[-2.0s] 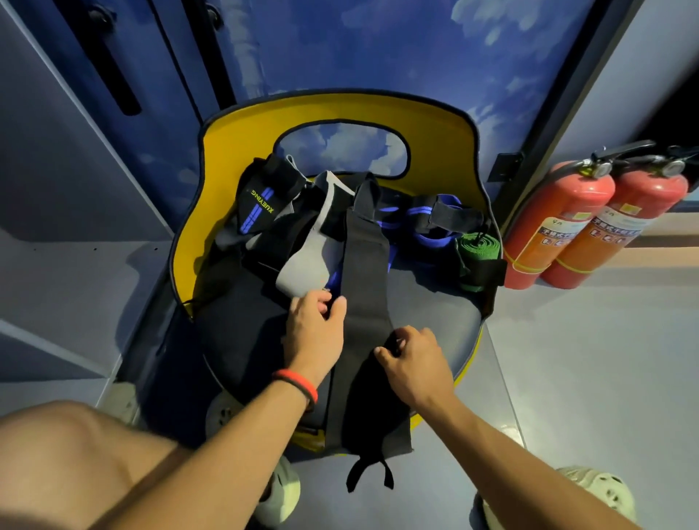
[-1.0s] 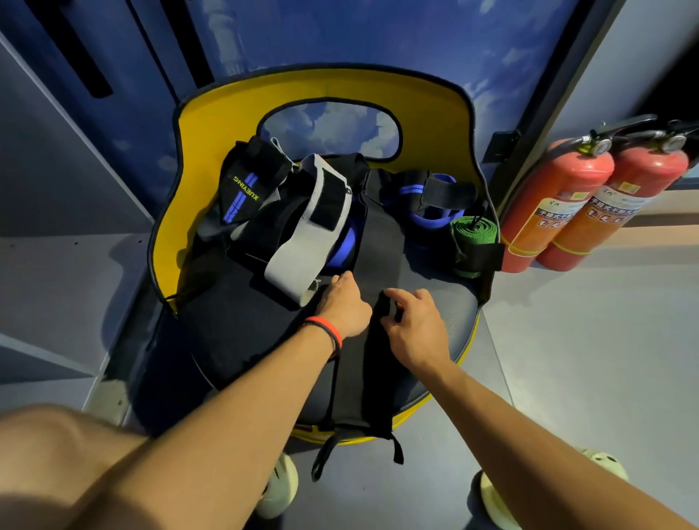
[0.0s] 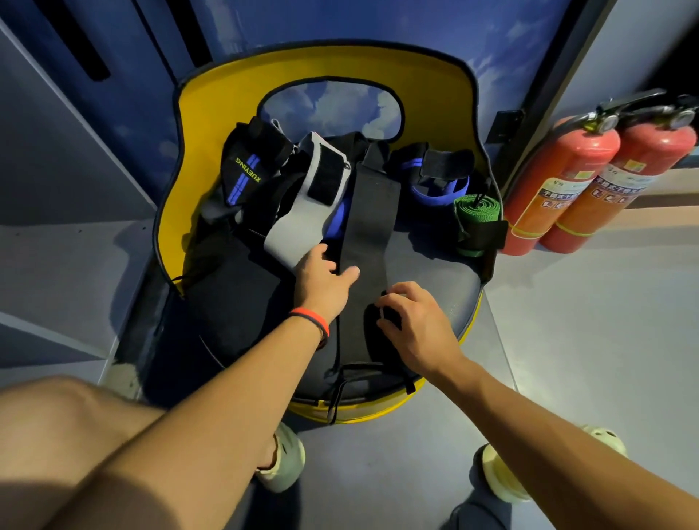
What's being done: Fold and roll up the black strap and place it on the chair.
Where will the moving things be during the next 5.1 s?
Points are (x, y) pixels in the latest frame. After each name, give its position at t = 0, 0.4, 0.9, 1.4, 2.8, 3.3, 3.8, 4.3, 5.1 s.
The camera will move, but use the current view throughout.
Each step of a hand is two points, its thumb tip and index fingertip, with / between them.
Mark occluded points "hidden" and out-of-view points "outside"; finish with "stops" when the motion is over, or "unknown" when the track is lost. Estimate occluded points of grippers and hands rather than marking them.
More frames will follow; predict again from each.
black strap: (366, 268) (367, 277) (369, 288) (368, 285) (369, 269) (368, 264) stops
left hand: (356, 269)/(334, 250) (357, 346)/(344, 320) (373, 397)/(359, 373) (354, 381)/(354, 376) (349, 356)/(352, 352) (336, 343)/(347, 347) (350, 356)/(353, 343) (350, 347)/(351, 345) (354, 346)/(346, 333)
right hand: (381, 319)/(379, 303) (381, 348)/(387, 327) (381, 383)/(379, 375) (386, 384)/(380, 371) (390, 350)/(381, 344) (387, 349)/(380, 336) (383, 341)/(380, 331) (383, 355)/(386, 344) (383, 325)/(383, 328)

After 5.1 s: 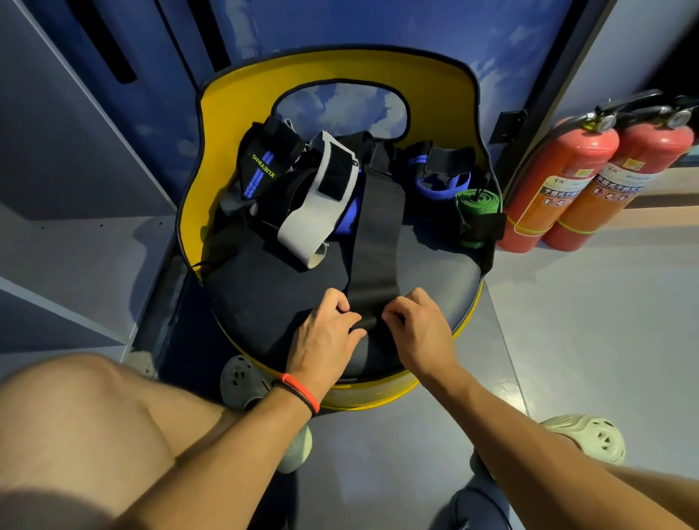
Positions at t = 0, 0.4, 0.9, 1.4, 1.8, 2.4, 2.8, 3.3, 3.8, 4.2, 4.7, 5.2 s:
black strap: (376, 251) (376, 253) (377, 252) (377, 249) (381, 249) (380, 249) (380, 250) (379, 259) (379, 256) (381, 258) (383, 265) (385, 266)
left hand: (362, 327)/(354, 316) (366, 325)/(362, 313) (363, 326)/(359, 314) (359, 316)/(358, 307) (365, 311)/(357, 300) (367, 313)/(361, 298) (363, 307)/(356, 293) (365, 307)/(351, 300) (363, 296)/(351, 300) (362, 299)/(354, 290) (365, 300)/(349, 303) (363, 291)/(357, 298)
right hand: (388, 309)/(388, 312) (391, 332)/(393, 321) (391, 321)/(393, 319) (395, 317)/(398, 314) (396, 304)/(400, 310) (388, 322)/(392, 309) (393, 311)/(391, 297) (385, 307)/(395, 309) (395, 322)/(390, 297) (392, 311)/(395, 297) (394, 310)/(410, 314) (393, 321)/(387, 301)

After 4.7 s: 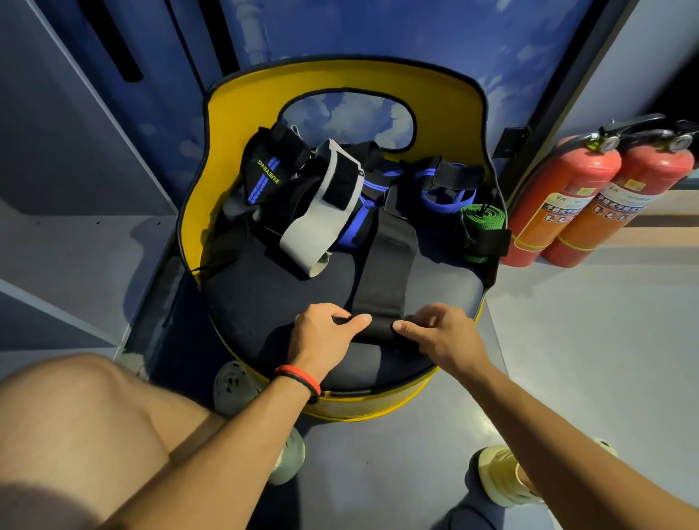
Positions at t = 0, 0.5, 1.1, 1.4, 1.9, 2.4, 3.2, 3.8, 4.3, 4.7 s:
black strap: (386, 278) (388, 278) (392, 283) (394, 278) (396, 277) (399, 278) (398, 282) (394, 281) (389, 292) (386, 296)
left hand: (366, 313)/(350, 315) (364, 303)/(359, 310) (372, 304)/(362, 318) (365, 296)/(367, 306) (374, 303)/(370, 290) (376, 296)/(369, 303) (381, 319)/(368, 297) (376, 295)/(361, 326) (385, 322)/(362, 299) (374, 304)/(363, 310)
right hand: (395, 324)/(411, 328) (394, 335)/(389, 314) (404, 340)/(403, 318) (406, 319)/(403, 307) (406, 312)/(405, 303) (405, 336)/(404, 302) (403, 318)/(401, 301) (404, 321)/(410, 299) (404, 319)/(406, 314) (399, 325)/(403, 306)

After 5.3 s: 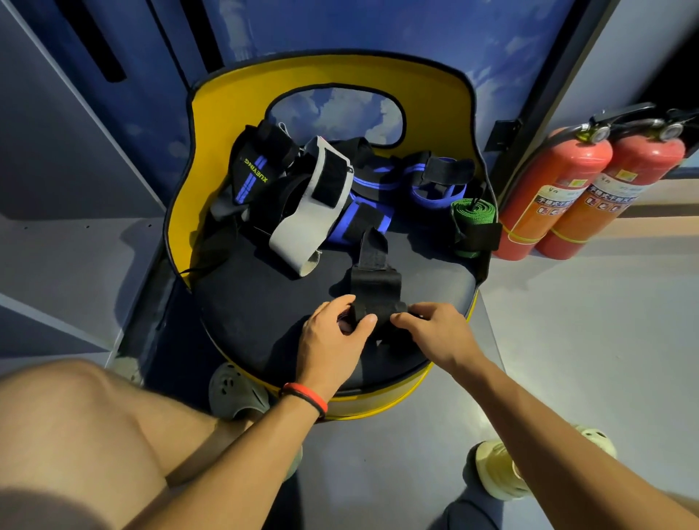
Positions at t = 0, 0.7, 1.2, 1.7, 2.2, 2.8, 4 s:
left hand: (369, 313)/(356, 296) (356, 280)/(348, 314) (357, 264)/(355, 259) (362, 269)/(363, 262) (364, 237)/(356, 229) (354, 289)/(356, 295) (352, 279)/(353, 293)
right hand: (396, 311)/(398, 321) (395, 342)/(386, 300) (392, 337)/(386, 297) (388, 332)/(382, 294) (386, 332)/(381, 293) (383, 317)/(374, 286) (383, 326)/(381, 289)

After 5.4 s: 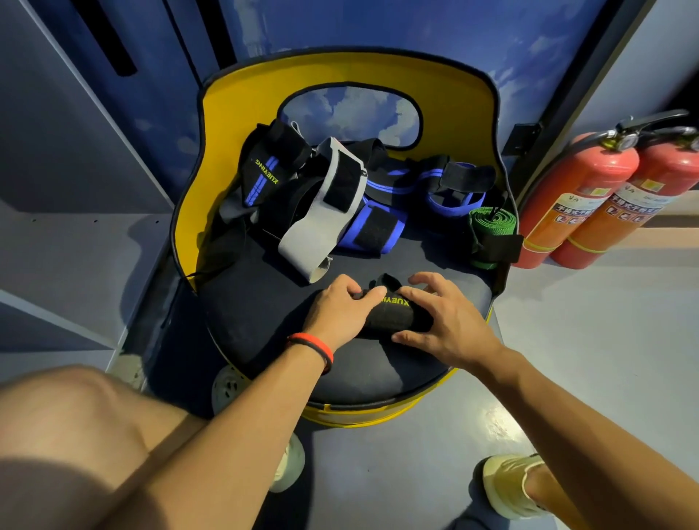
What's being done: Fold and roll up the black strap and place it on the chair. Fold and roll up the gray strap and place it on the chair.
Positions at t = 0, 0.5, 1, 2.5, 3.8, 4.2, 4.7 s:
black strap: (391, 311) (388, 311) (389, 301) (505, 171) (474, 173) (476, 193) (486, 190)
gray strap: (322, 214) (322, 214) (322, 214) (322, 214) (288, 202) (269, 209) (273, 221)
rolled blue strap: (455, 191) (455, 191) (455, 191) (458, 196) (378, 194) (362, 176) (390, 185)
black and blue strap: (376, 224) (376, 224) (376, 224) (382, 190) (358, 207) (345, 196) (340, 146)
left hand: (381, 286)/(365, 292) (386, 311)/(385, 294) (392, 310)/(379, 275) (431, 237)/(445, 216) (347, 226)/(338, 207) (337, 222)/(321, 206) (343, 242)/(360, 226)
right hand: (391, 335)/(396, 289) (388, 324)/(394, 295) (390, 324)/(403, 282) (491, 191)/(526, 147) (469, 188)/(488, 146) (467, 194)/(478, 183) (397, 219)/(393, 186)

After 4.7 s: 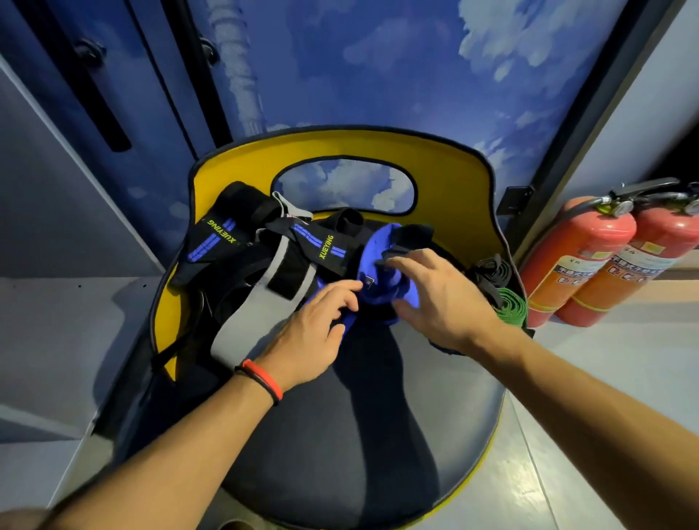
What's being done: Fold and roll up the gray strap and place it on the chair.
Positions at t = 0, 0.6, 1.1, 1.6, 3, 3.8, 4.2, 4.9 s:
gray strap: (262, 308) (284, 275) (306, 292) (319, 336) (355, 344) (348, 357) (350, 364) (334, 381)
rolled blue strap: (388, 268) (410, 265) (419, 275) stops
black and blue strap: (333, 273) (320, 296) (320, 296) (337, 262) (314, 312) (299, 266) (379, 232) (354, 251)
gray strap: hidden hidden hidden (250, 258) (250, 258) (250, 258) (250, 258) (274, 245)
left hand: (339, 327)/(356, 311) (296, 283)/(271, 241) (314, 250)/(317, 237) (335, 280)/(306, 269) (338, 270)/(322, 267) (297, 239)/(298, 217) (376, 199)/(373, 183) (269, 290)/(283, 275)
right hand: (397, 302)/(390, 265) (399, 307)/(401, 295) (361, 262)/(357, 284) (356, 287)/(372, 299) (416, 311)/(397, 308) (414, 305)/(405, 331) (401, 319)/(396, 344) (413, 328)/(390, 323)

